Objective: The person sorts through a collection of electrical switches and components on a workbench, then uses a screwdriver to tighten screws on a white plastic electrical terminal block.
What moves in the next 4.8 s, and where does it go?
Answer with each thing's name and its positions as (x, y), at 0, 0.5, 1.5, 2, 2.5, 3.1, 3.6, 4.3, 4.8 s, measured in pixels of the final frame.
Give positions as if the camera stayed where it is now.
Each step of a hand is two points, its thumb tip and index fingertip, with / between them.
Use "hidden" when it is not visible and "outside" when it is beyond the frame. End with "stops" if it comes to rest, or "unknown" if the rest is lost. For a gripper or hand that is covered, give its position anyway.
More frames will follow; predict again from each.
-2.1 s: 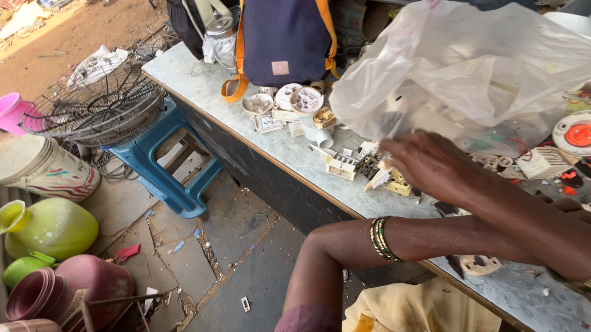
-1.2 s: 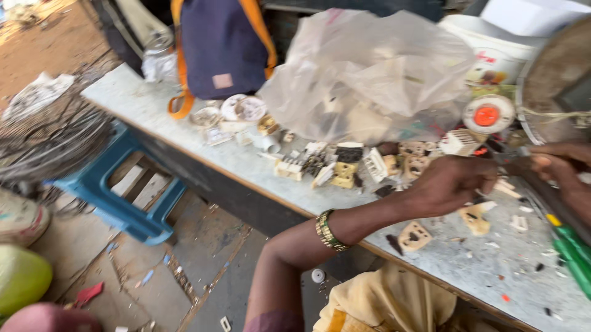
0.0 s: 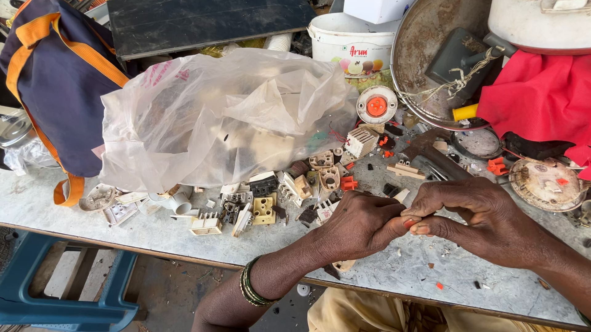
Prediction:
beige plastic socket insert: (344, 266) (344, 266) (344, 266) (341, 235) (394, 202) (392, 228) (396, 234) (298, 243) (306, 222)
left hand: (411, 224)/(396, 221) (413, 227)/(396, 219) (286, 329)/(286, 318) (326, 324)/(320, 312) (320, 318)/(323, 321) (364, 276)/(362, 252) (404, 265)/(387, 224) (304, 257)/(265, 240) (308, 235)/(275, 213)
right hand: (419, 232)/(414, 219) (423, 238)/(416, 216) (372, 254)/(356, 235) (362, 248)/(327, 225) (408, 211)/(392, 185) (414, 238)/(387, 211) (411, 246)/(389, 223) (470, 190)/(451, 175) (503, 228)/(500, 208)

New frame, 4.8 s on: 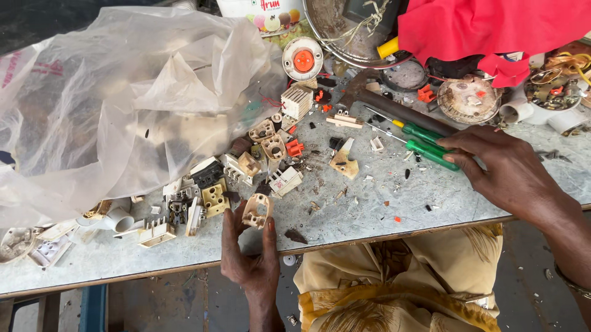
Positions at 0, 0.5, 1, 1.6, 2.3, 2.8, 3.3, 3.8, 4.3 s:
beige plastic socket insert: (257, 210) (253, 209) (254, 213) (254, 215) (220, 247) (201, 264) (191, 272) (184, 277) (214, 238)
broken cream plastic fragment: (344, 161) (344, 161) (344, 161) (344, 161) (344, 161) (321, 226) (269, 233) (183, 244) (183, 244)
left hand: (267, 220)/(223, 209) (266, 219)/(232, 203) (265, 221)/(235, 207) (265, 225)/(237, 210) (225, 260)/(201, 245) (207, 272)/(182, 262) (199, 279)/(174, 270) (191, 285)/(167, 279) (229, 247)/(188, 240)
right hand: (450, 162)/(444, 143) (436, 185)/(428, 166) (401, 192)/(380, 164) (372, 175)/(350, 151) (419, 239)/(429, 187) (314, 247)/(308, 186) (247, 251)/(213, 219) (252, 196)/(230, 177) (341, 250)/(307, 201)

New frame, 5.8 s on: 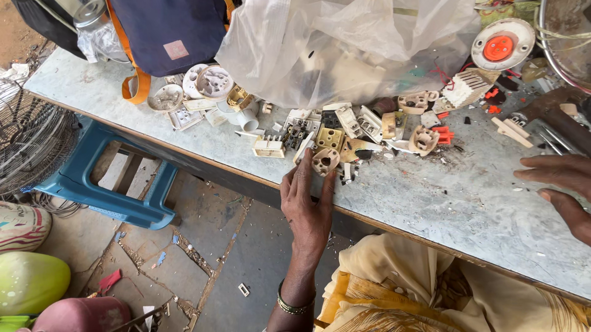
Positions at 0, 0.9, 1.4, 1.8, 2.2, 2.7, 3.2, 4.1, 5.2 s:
beige plastic socket insert: (423, 140) (430, 144) (433, 146) (488, 178) stops
left hand: (332, 175)/(305, 149) (446, 159)/(440, 116) (434, 164)/(447, 118) (461, 170)/(479, 124) (427, 122)/(426, 107) (407, 111)/(409, 108) (421, 126)/(422, 126) (447, 113)/(431, 113) (442, 112)/(450, 107)
right hand: (539, 184)/(521, 167) outside outside outside (576, 184)/(563, 157) (560, 192)/(549, 165) (557, 193)/(547, 170) (561, 195)/(548, 171) (581, 176)/(580, 145)

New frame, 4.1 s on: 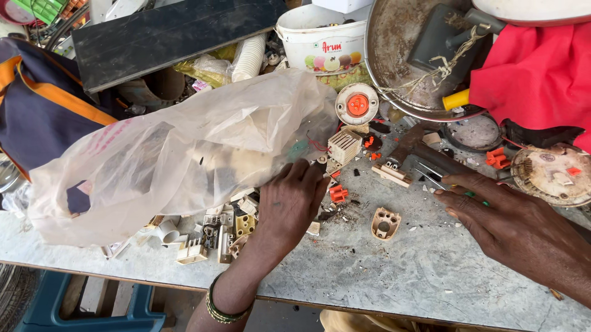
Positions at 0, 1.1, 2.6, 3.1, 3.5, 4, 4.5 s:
left hand: (325, 179)/(313, 181) (329, 173)/(336, 165) (355, 156)/(372, 144) (357, 160)/(376, 151) (343, 179)/(341, 178) (302, 179)/(298, 177) (372, 126)/(363, 128)
right hand: (457, 223)/(441, 200) (467, 200)/(457, 169) (456, 212)/(450, 184) (457, 212)/(450, 183) (455, 213)/(447, 184) (458, 204)/(451, 173) (466, 194)/(459, 170)

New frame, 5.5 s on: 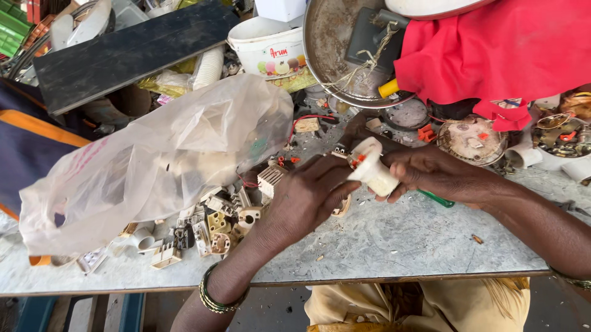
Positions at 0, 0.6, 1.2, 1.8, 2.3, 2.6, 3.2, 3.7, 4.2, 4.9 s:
round white bulb holder with orange core: (372, 168) (381, 234) (390, 190) (375, 198) (376, 220) (357, 188) (373, 196) (371, 211) (348, 189) (347, 189)
left hand: (354, 189)/(347, 175) (391, 273)/(407, 207) (412, 216)/(390, 157) (394, 248)/(373, 166) (390, 260)/(376, 186) (370, 214)/(356, 157) (392, 240)/(370, 163) (386, 252)/(374, 179) (357, 216)/(346, 155) (320, 152)/(372, 176)
right hand: (392, 170)/(369, 171) (404, 253)/(379, 227) (383, 207)/(388, 168) (392, 214)/(382, 178) (399, 191)/(377, 203) (377, 216)/(369, 177) (402, 210)/(390, 188) (395, 195)/(373, 188) (389, 200)/(375, 164) (375, 210)/(361, 195)

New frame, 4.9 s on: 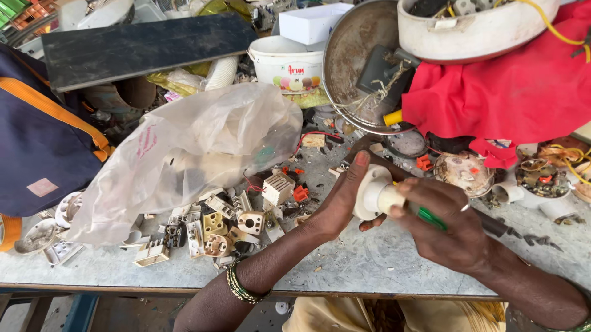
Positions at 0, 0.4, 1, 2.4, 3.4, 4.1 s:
round white bulb holder with orange core: (378, 193) (370, 184) (404, 228) (431, 250) (420, 252) (411, 215)
left hand: (358, 153)/(398, 183) (342, 136)/(391, 168) (415, 266)/(420, 195) (429, 289)/(439, 211) (432, 283)/(445, 225) (403, 210)/(402, 170)
right hand: (405, 216)/(399, 199) (431, 186)/(424, 165) (431, 226)/(398, 216) (419, 273)/(398, 245) (441, 277)/(407, 242) (413, 230)/(419, 217)

